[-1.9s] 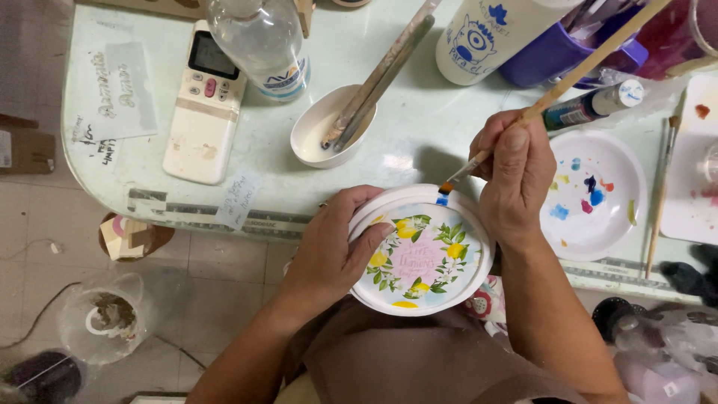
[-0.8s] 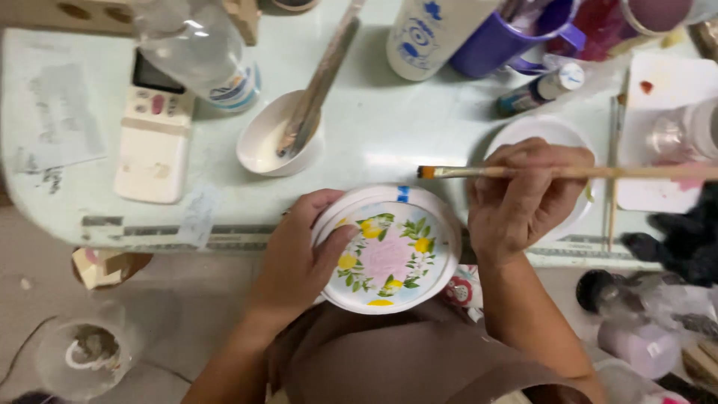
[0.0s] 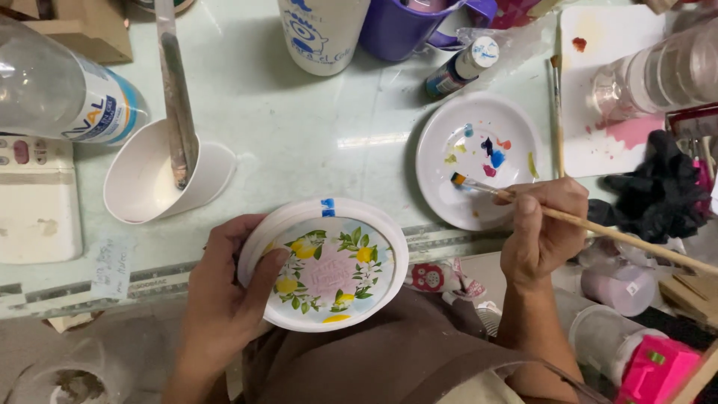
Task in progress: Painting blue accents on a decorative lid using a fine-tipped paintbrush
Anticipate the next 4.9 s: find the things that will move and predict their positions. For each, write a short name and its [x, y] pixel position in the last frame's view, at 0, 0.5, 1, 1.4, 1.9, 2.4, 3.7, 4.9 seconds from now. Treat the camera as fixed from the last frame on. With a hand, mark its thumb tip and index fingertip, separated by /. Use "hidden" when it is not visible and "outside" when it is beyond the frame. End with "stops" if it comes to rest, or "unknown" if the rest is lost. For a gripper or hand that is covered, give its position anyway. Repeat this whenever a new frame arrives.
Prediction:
white oval lid with lemon design: [323, 265] [324, 265] [323, 264] [323, 264] [322, 264] [322, 264] [319, 276] [314, 277]
long wooden paintbrush with flat tip: [586, 224] [592, 227] [608, 232] [606, 231] [609, 221] [613, 209] [478, 183] [392, 77]
right hand: [531, 197]/[530, 198] [535, 199]/[531, 201] [567, 194]/[564, 195] [563, 193]/[561, 194] [573, 194]/[567, 194] [587, 184]/[576, 202] [473, 182]/[453, 187] [345, 155]/[343, 171]

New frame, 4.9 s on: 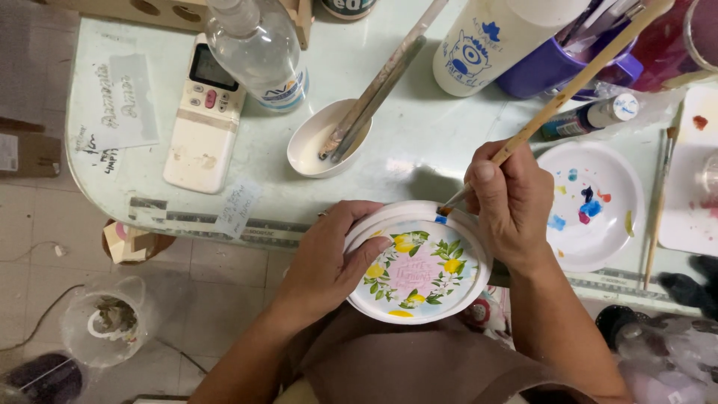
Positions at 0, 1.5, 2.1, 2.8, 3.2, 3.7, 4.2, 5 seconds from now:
white oval lid with lemon design: [416, 264] [416, 262] [420, 258] [420, 255] [420, 256] [421, 257] [421, 257] [433, 210]
long wooden paintbrush with flat tip: [553, 107] [584, 108] [476, 315] [441, 314] [440, 317] [443, 317] [465, 324] [542, 295]
left hand: [384, 241]/[378, 207] [384, 239]/[378, 206] [381, 237]/[369, 209] [383, 239]/[370, 204] [384, 238]/[371, 204] [385, 237]/[371, 205] [383, 238]/[373, 207] [415, 308]/[389, 237]
right hand: [486, 163]/[470, 178] [512, 156]/[488, 167] [469, 267]/[475, 287] [438, 246]/[436, 267] [438, 249]/[434, 272] [437, 250]/[435, 270] [458, 260]/[467, 280] [505, 229]/[534, 244]

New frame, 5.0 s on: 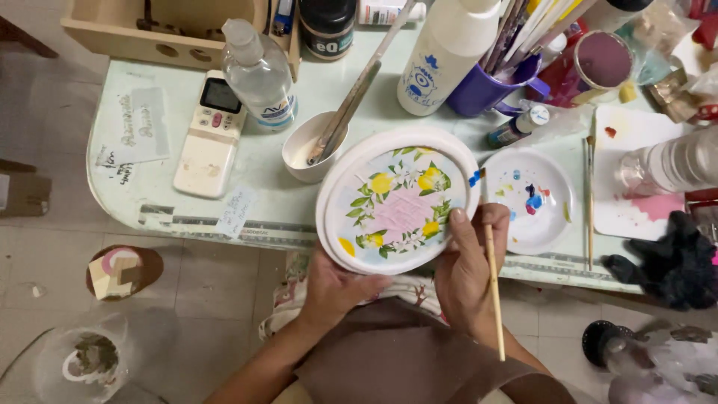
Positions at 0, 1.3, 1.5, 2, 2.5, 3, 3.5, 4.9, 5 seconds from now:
white oval lid with lemon design: [399, 201] [373, 193] stops
long wooden paintbrush with flat tip: [491, 264] [515, 281] [514, 276] [515, 275] [518, 276] [517, 279] [518, 278] [482, 289] [483, 289]
left hand: [390, 284]/[365, 227] [369, 237]/[356, 216] [369, 239]/[355, 214] [368, 239]/[354, 214] stops
right hand: [457, 212]/[482, 223] [456, 232]/[461, 233] [454, 229]/[459, 228] [452, 229]/[459, 227] [454, 227]/[460, 226] [452, 227]/[458, 229] [458, 228]/[462, 230] [442, 238]/[443, 243] [444, 238]/[444, 241]

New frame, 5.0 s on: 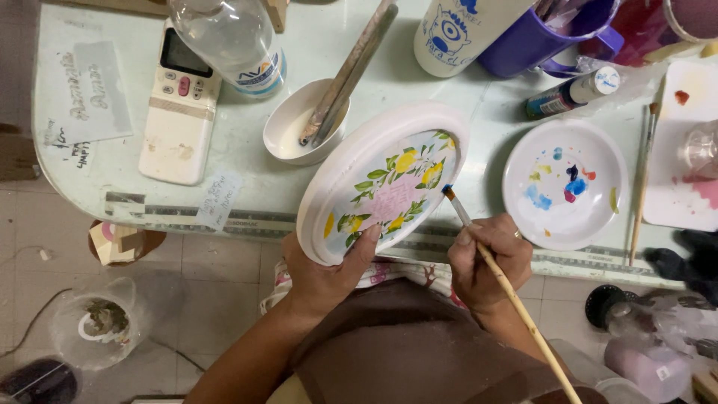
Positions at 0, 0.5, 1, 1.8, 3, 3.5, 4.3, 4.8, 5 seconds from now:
white oval lid with lemon design: [383, 183] [382, 184] [383, 183] [401, 244] [406, 262] stops
long wooden paintbrush with flat tip: [512, 295] [529, 294] [561, 300] [599, 279] [562, 224] [485, 137] [466, 129] [477, 133] [471, 130]
left hand: [373, 234]/[356, 208] [376, 236]/[357, 208] [378, 234]/[358, 202] [380, 313]/[376, 266] [375, 280]/[377, 263] stops
right hand: [468, 232]/[467, 235] [477, 230]/[484, 230] [512, 239]/[518, 245] [494, 253]/[568, 206] [523, 220]/[506, 215] [450, 173]/[439, 183] [433, 169]/[429, 184] [443, 172]/[435, 183] [437, 169]/[429, 182]

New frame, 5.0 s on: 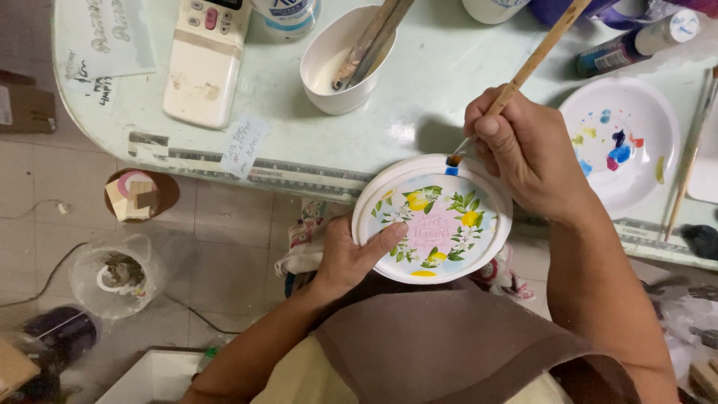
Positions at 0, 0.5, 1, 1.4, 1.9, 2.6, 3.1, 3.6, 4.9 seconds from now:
white oval lid with lemon design: [432, 219] [431, 219] [430, 219] [430, 218] [434, 235] [437, 251] stops
long wooden paintbrush with flat tip: [527, 71] [599, 241] [497, 288] [514, 291] [568, 354] [567, 363] [592, 367] [588, 363] [650, 374]
left hand: [402, 234]/[404, 216] [401, 232]/[402, 224] [400, 231]/[395, 217] [398, 232]/[396, 219] [405, 255]/[396, 231] [409, 272]/[397, 249] [410, 274]/[403, 250] [413, 274]/[403, 250] [416, 273]/[399, 253]
right hand: [484, 114]/[471, 132] [526, 192]/[521, 199] [460, 219]/[456, 210] [465, 233]/[469, 231] [523, 320]/[518, 311] [519, 322]/[529, 312] [534, 324]/[524, 319] [529, 310]/[520, 311] [540, 297]/[544, 288]

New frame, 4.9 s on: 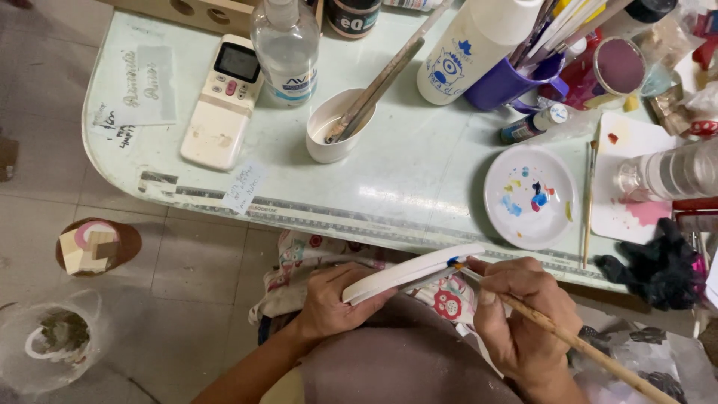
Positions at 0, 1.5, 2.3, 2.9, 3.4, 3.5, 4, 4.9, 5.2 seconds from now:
white oval lid with lemon design: [413, 274] [407, 273] [412, 273] [404, 248] [411, 248] stops
long wooden paintbrush with flat tip: [564, 334] [618, 274] [670, 257] [678, 240] [628, 258] [620, 268] [610, 270] [618, 262] [635, 256]
left hand: [392, 292]/[377, 275] [377, 280]/[380, 269] [380, 279]/[375, 257] [388, 238]/[379, 224] [393, 236]/[385, 231] [394, 236]/[385, 229] [403, 229]/[395, 228] stops
right hand: [487, 287]/[490, 284] [587, 264]/[586, 259] [647, 239]/[639, 228] [671, 225]/[659, 232] [611, 232]/[610, 244] [602, 241]/[605, 256] [591, 244]/[565, 259] [598, 237]/[569, 246] [626, 236]/[622, 243]

